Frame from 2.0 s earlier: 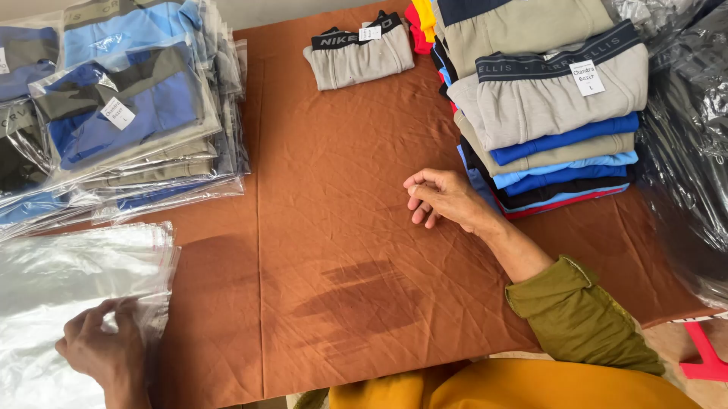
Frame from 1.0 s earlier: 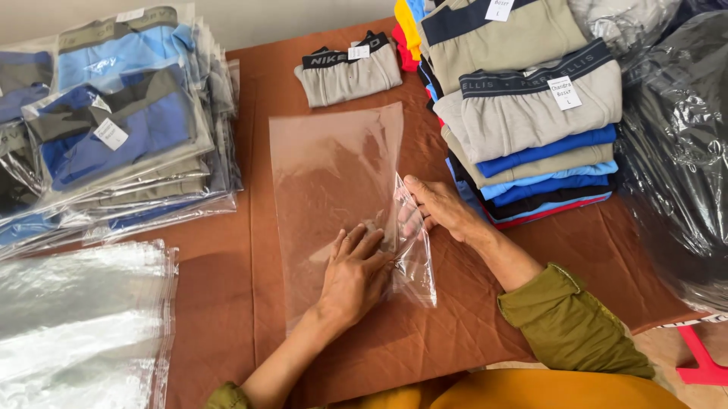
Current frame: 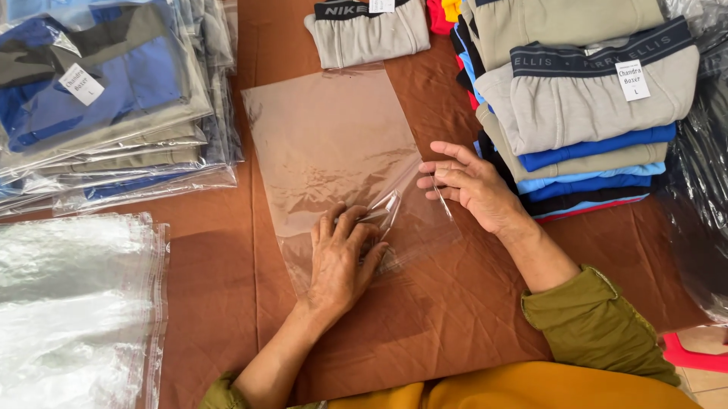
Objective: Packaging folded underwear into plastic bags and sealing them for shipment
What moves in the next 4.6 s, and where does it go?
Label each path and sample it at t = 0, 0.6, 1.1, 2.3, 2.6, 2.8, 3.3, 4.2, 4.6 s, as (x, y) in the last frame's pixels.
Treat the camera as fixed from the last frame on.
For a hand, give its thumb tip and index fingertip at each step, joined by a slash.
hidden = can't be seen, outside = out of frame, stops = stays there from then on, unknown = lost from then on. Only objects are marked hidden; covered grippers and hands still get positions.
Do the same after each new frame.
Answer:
clear plastic bag: (345, 182) (350, 179) (347, 175) (334, 218) (326, 241) (344, 218) (345, 210) (380, 199) (371, 198)
left hand: (386, 248)/(375, 237) (403, 258)/(384, 244) (384, 237)/(379, 238) (241, 216)/(330, 175) (232, 214)/(325, 174) (261, 202)/(308, 175) (287, 207)/(308, 175) (311, 209)/(329, 200) (303, 225)/(264, 179)
right hand: (438, 173)/(431, 145) (437, 207)/(421, 157) (430, 184)/(426, 148) (416, 201)/(402, 170) (412, 214)/(383, 197) (428, 195)/(415, 162) (419, 191)/(398, 188) (444, 183)/(432, 161) (440, 187)/(443, 146)

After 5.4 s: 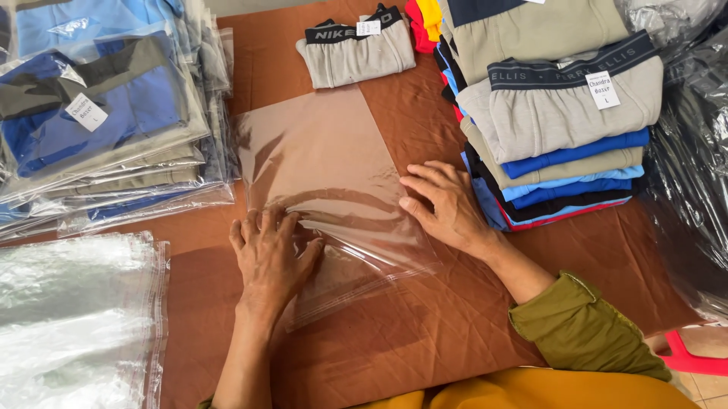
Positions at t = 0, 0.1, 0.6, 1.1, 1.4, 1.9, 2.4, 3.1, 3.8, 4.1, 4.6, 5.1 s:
clear plastic bag: (330, 204) (329, 204) (328, 201) (328, 201) (328, 201) (328, 201) (328, 201) (328, 201) (333, 186) (341, 179) (342, 174) (354, 172)
folded grey Nike underwear: (357, 50) (357, 50) (357, 50) (349, 93) (374, 169) (398, 209) (389, 209) (392, 227) (441, 193) (446, 191) (443, 193) (417, 240)
left hand: (319, 245)/(297, 219) (316, 245)/(295, 219) (321, 245)/(298, 216) (322, 244)/(299, 216) (323, 243)/(299, 216) (321, 242)/(305, 215) (354, 244)/(336, 234) (380, 261)/(391, 245) (365, 236)/(335, 198) (373, 248)/(355, 234) (373, 239)/(364, 243) (351, 216)/(356, 225)
right hand: (403, 199)/(401, 182) (401, 178)/(398, 160) (384, 92)/(394, 75) (374, 129)/(389, 114) (414, 208)/(414, 202) (451, 191)/(467, 170) (439, 199)/(448, 182) (383, 254)/(398, 211) (456, 197)/(460, 171) (464, 197)/(468, 170) (464, 198)/(465, 170) (435, 245)/(421, 226)

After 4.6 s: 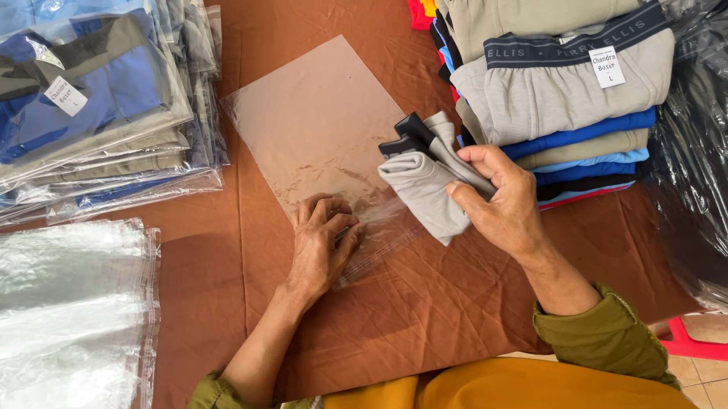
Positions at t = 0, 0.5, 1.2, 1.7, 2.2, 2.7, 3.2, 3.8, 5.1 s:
clear plastic bag: (330, 159) (340, 156) (337, 149) (320, 142) (321, 127) (310, 141) (323, 138) (311, 144) (332, 167)
folded grey Nike underwear: (432, 178) (402, 228) (389, 224) (376, 210) (357, 189) (332, 159) (320, 146) (282, 130) (302, 149)
left hand: (364, 225)/(355, 230) (339, 202)/(345, 211) (363, 223)/(366, 226) (394, 251)/(365, 212) (347, 246)/(320, 179) (335, 220)/(311, 174) (356, 239)/(365, 192) (355, 243)/(368, 199) (382, 270)/(408, 240)
right hand: (456, 183)/(457, 154) (425, 232)/(410, 212) (406, 233)/(392, 210) (393, 213)/(389, 177) (377, 194)/(365, 163) (353, 172)/(332, 147) (335, 166)/(323, 129) (279, 141)/(285, 102) (338, 154)/(300, 157)

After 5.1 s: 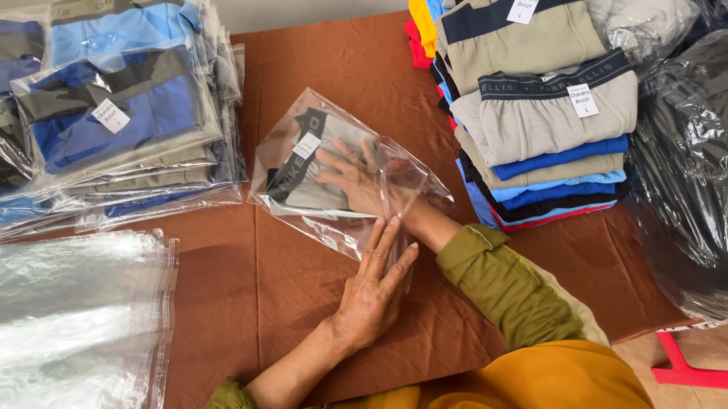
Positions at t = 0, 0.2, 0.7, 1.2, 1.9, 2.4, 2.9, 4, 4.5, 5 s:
clear plastic bag: (347, 182) (345, 180) (347, 179) (352, 184) (356, 202) (395, 262) (393, 275) (385, 264) (380, 262) (377, 253)
folded grey Nike underwear: (321, 165) (314, 155) (310, 153) (311, 152) (315, 155) (369, 198) (371, 217) (362, 202) (357, 203) (356, 194)
left hand: (391, 278)/(415, 248) (387, 273)/(410, 244) (384, 275)/(408, 245) (358, 253)/(370, 225) (329, 229)/(317, 194) (321, 226)/(283, 195) (315, 204)/(313, 205) (289, 193)/(264, 181) (285, 209)/(266, 184) (310, 228)/(280, 200)
right hand: (349, 173)/(315, 174) (356, 171)/(316, 166) (327, 185)/(305, 164) (394, 276)/(387, 264) (427, 191)/(420, 188) (429, 187)/(425, 186) (419, 188)/(418, 181) (434, 154)/(429, 142) (427, 211)/(432, 211) (434, 204)/(436, 213)

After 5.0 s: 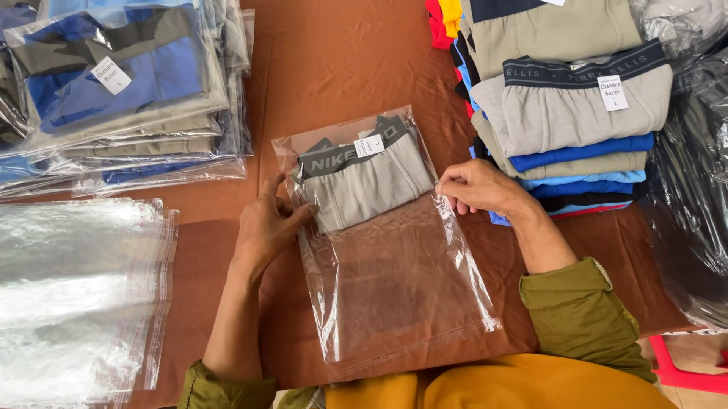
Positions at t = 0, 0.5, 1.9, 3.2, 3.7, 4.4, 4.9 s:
clear plastic bag: (381, 239) (380, 233) (369, 207) (367, 191) (362, 152) (359, 172) (359, 172)
folded grey Nike underwear: (363, 176) (364, 175) (361, 149) (366, 182) (361, 152) (359, 172) (359, 172)
left hand: (313, 209)/(284, 178) (305, 222)/(289, 238) (291, 192)/(289, 184) (284, 178)/(275, 181) (297, 192)/(289, 190) (293, 234)/(293, 231) (319, 197)/(290, 158)
right hand: (443, 192)/(444, 200) (439, 192)/(444, 203) (442, 156)/(438, 156) (458, 144)/(465, 120) (444, 175)/(441, 174) (418, 187)/(419, 166) (402, 187)/(406, 146)

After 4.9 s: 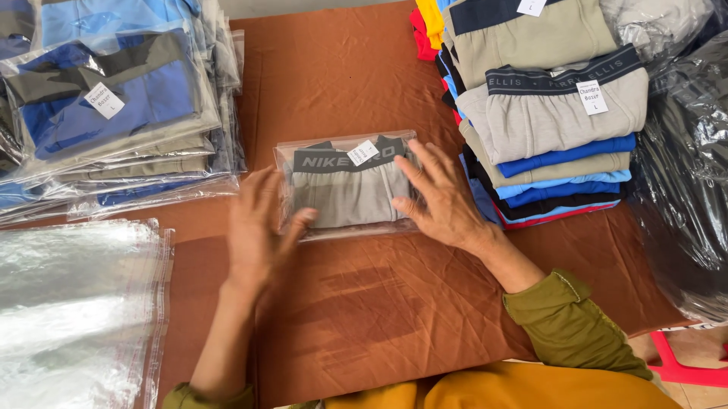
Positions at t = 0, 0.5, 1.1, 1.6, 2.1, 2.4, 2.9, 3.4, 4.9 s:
left hand: (312, 212)/(282, 174) (355, 234)/(329, 186) (354, 231)/(327, 186) (366, 205)/(342, 165) (366, 205)/(343, 167) unknown
right hand: (392, 198)/(396, 158) (388, 219)/(381, 177) (387, 217)/(382, 177) (377, 197)/(375, 157) (375, 197)/(372, 158) (375, 196)/(372, 157) (375, 196)/(373, 156) (375, 194)/(372, 154) (429, 158)/(420, 147)

